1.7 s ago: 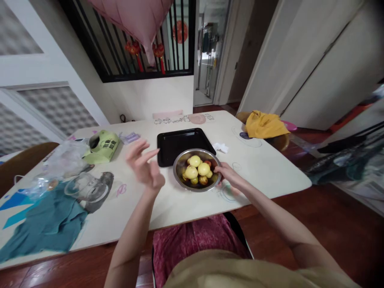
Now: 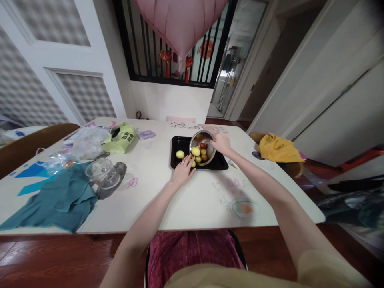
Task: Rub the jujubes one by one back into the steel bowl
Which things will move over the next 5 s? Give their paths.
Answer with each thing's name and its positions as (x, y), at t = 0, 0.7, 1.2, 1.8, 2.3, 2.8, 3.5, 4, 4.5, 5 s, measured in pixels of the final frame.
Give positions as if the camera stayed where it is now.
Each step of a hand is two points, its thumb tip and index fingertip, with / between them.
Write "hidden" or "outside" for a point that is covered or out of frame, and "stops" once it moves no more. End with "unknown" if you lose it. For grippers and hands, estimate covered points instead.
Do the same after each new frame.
steel bowl: (203, 148) (219, 149) (228, 148) (209, 186) stops
brown-speckled yellow jujube: hidden hidden hidden hidden (213, 164) (215, 164) (216, 174) (216, 178) (219, 175) (220, 172)
left hand: (195, 168)/(195, 158) (195, 169)/(195, 159) (194, 167)/(194, 158) (191, 165)/(198, 161) (192, 167)/(200, 166) (194, 172)/(203, 173) (195, 173)/(204, 176) (197, 174)/(203, 178) (197, 175)/(203, 180) (199, 179)/(204, 182)
right hand: (211, 141)/(208, 139) (225, 140)/(224, 139) (239, 140)/(237, 137) (214, 172)/(214, 174) (215, 163)/(210, 162) (216, 166)/(208, 164) (214, 181)/(206, 178) (213, 187)/(204, 182) (214, 185)/(210, 184) (213, 185)/(207, 182)

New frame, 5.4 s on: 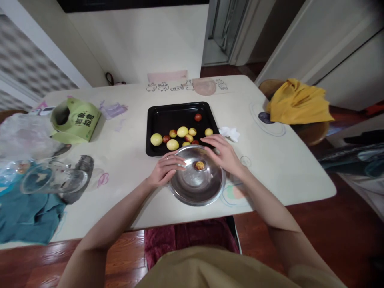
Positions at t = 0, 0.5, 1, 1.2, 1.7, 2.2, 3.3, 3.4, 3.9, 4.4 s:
yellow-green jujube: (209, 132) (208, 133) (207, 139) (208, 139) (210, 137) (189, 167) (192, 164) stops
left hand: (176, 171)/(187, 171) (175, 170)/(189, 165) (175, 169)/(189, 167) (175, 169)/(188, 167) (175, 169)/(188, 168) (172, 166)/(185, 165) (173, 168)/(185, 169) (170, 165)/(183, 164) (167, 144)/(169, 133) (167, 143)/(170, 137)
right hand: (206, 148)/(199, 141) (210, 137)/(204, 128) (206, 140)/(203, 136) (206, 141)/(202, 136) (210, 138)/(203, 135) (192, 172)/(185, 172) (199, 160)/(193, 157) (206, 158)/(200, 156) (221, 183)/(212, 176) (221, 179)/(212, 174)

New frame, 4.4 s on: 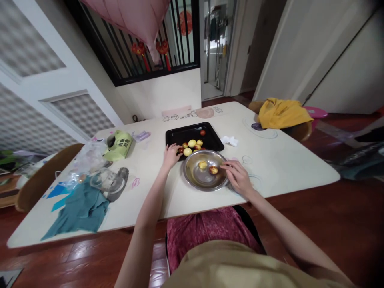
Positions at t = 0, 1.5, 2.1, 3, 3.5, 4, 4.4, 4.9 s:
red and yellow jujube: (181, 150) (199, 170) stops
red and yellow jujube: (185, 146) (185, 146) (184, 145) (182, 144) (194, 151) (204, 170) (208, 178) (208, 178)
left hand: (181, 154)/(184, 149) (200, 178)/(200, 170) (191, 149)/(191, 150) (182, 147)/(185, 142) (196, 156)/(199, 152) (204, 173)/(208, 170) (206, 178)/(212, 177) (208, 176)/(211, 172)

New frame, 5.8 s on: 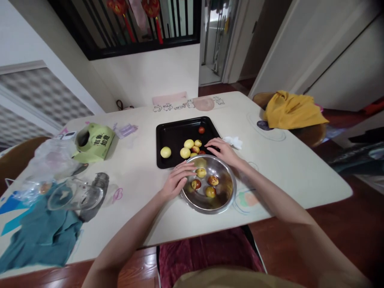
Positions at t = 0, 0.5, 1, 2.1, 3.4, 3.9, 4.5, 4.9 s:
dark red jujube: (202, 153) (202, 154) (203, 155) (206, 168) (208, 178) stops
right hand: (207, 148)/(204, 148) (199, 156)/(199, 153) (199, 157)/(201, 155) (205, 171)/(198, 168) (205, 180)/(203, 177) (203, 178)/(203, 177) (207, 136)/(201, 131) (201, 133)/(197, 126)

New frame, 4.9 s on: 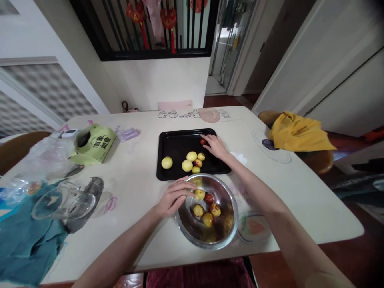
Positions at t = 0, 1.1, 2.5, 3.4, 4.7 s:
dark red jujube: (204, 142) (204, 206) stops
right hand: (204, 145)/(201, 137) (205, 209)/(194, 202) (231, 214)/(217, 210) stops

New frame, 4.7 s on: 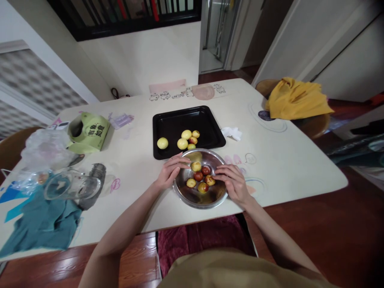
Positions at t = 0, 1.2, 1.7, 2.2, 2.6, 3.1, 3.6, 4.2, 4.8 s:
yellow-green jujube: (196, 134) (197, 134) (199, 143) (190, 171) stops
left hand: (179, 169)/(190, 170) (198, 138)/(199, 133) (202, 149)/(203, 139) (190, 176)/(196, 168) (188, 177)/(192, 172) (194, 173)/(194, 168) (180, 177)/(191, 174) stops
right hand: (224, 180)/(212, 179) (223, 180)/(214, 179) (223, 180)/(214, 180) (224, 179)/(214, 180) (225, 180)/(213, 180) (224, 180)/(213, 180) (215, 149)/(208, 150) (194, 143)/(191, 140) (196, 145)/(194, 140)

